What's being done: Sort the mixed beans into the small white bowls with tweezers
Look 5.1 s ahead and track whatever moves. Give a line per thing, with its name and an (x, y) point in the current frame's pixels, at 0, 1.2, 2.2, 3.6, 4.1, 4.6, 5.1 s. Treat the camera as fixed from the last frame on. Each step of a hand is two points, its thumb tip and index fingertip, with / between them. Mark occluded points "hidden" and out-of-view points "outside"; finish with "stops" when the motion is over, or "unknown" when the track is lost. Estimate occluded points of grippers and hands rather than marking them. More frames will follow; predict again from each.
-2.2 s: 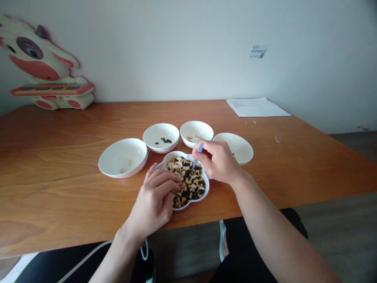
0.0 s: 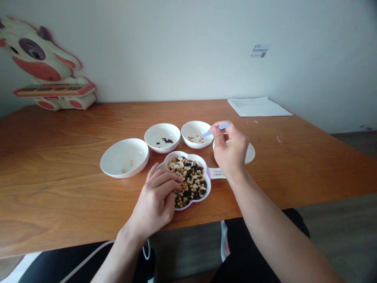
light blue plastic tweezers: (215, 130) (197, 162) (197, 163) (196, 164) (197, 161) stops
right hand: (213, 126)/(211, 129) (192, 161)/(195, 166) (193, 163)/(195, 168) (192, 164)/(195, 168) (191, 160)/(195, 164) stops

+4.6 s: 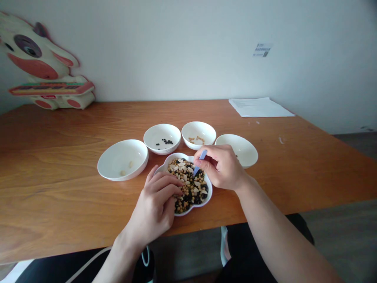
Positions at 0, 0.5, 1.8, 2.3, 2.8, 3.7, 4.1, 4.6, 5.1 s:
light blue plastic tweezers: (200, 163) (199, 163) (203, 160) (200, 162) (199, 161) (248, 134) (233, 140) (199, 161) (202, 162)
right hand: (196, 161)/(197, 166) (195, 162)/(196, 167) (199, 157)/(200, 164) (195, 160)/(197, 165) (195, 159)/(195, 165) (247, 130)/(246, 134) (229, 136)/(228, 141) (194, 162)/(195, 166) (197, 161)/(198, 165)

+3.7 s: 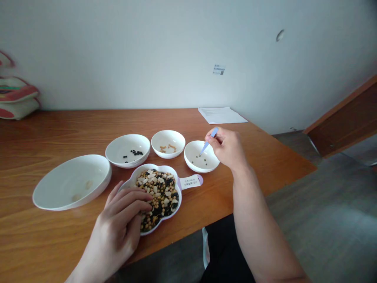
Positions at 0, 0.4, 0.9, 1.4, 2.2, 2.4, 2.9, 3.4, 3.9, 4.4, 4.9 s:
light blue plastic tweezers: (209, 141) (194, 148) (165, 172) (167, 173) (166, 172) (165, 173) (164, 173) (164, 174) (165, 173) (167, 170) (168, 169)
right hand: (208, 137)/(208, 142) (191, 144)/(191, 149) (159, 174)/(161, 178) (162, 172)/(164, 176) (162, 171)/(163, 176) (161, 172)/(162, 178) (159, 174)/(162, 179) (158, 174)/(161, 179) (162, 171)/(162, 177) (163, 169)/(164, 175) (165, 167)/(166, 174)

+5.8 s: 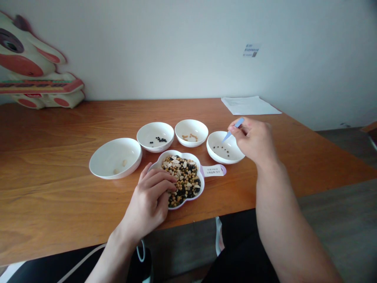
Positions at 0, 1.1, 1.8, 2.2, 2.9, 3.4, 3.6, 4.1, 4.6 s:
light blue plastic tweezers: (233, 130) (188, 166) (193, 161) (193, 162) (192, 164) (194, 161) (196, 159) (241, 127) (237, 128)
right hand: (230, 128)/(230, 130) (184, 167)/(186, 172) (187, 160)/(190, 165) (189, 160)/(191, 166) (186, 162)/(190, 168) (190, 159)/(192, 166) (191, 156)/(194, 164) (238, 122)/(238, 125) (235, 126)/(234, 128)

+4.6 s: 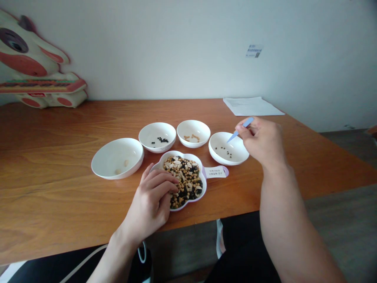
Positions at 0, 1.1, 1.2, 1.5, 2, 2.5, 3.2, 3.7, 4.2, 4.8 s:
light blue plastic tweezers: (240, 130) (198, 158) (198, 157) (198, 158) (199, 158) (203, 153) (234, 131) (229, 135) (203, 165) (192, 165)
right hand: (238, 127)/(237, 130) (194, 156)/(197, 163) (195, 156)/(196, 162) (195, 156)/(196, 163) (194, 155)/(196, 161) (200, 150)/(201, 157) (232, 130)/(231, 134) (228, 133)/(227, 137) (197, 165)/(201, 171) (187, 166)/(189, 171)

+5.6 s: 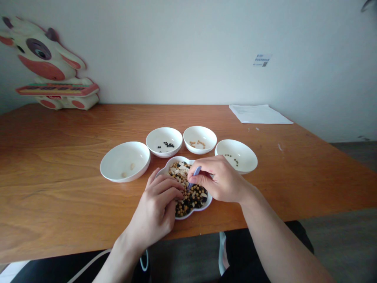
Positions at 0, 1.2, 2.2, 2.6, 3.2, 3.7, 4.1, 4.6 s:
light blue plastic tweezers: (194, 177) (209, 164) (237, 141) (198, 169) (204, 173) (203, 175) (203, 175) (244, 139)
right hand: (189, 177)/(191, 182) (206, 161)/(206, 168) (236, 138)/(234, 142) (196, 170)/(197, 177) (200, 171)/(204, 178) (198, 174)/(202, 180) (199, 174)/(203, 180) (242, 135)/(241, 140)

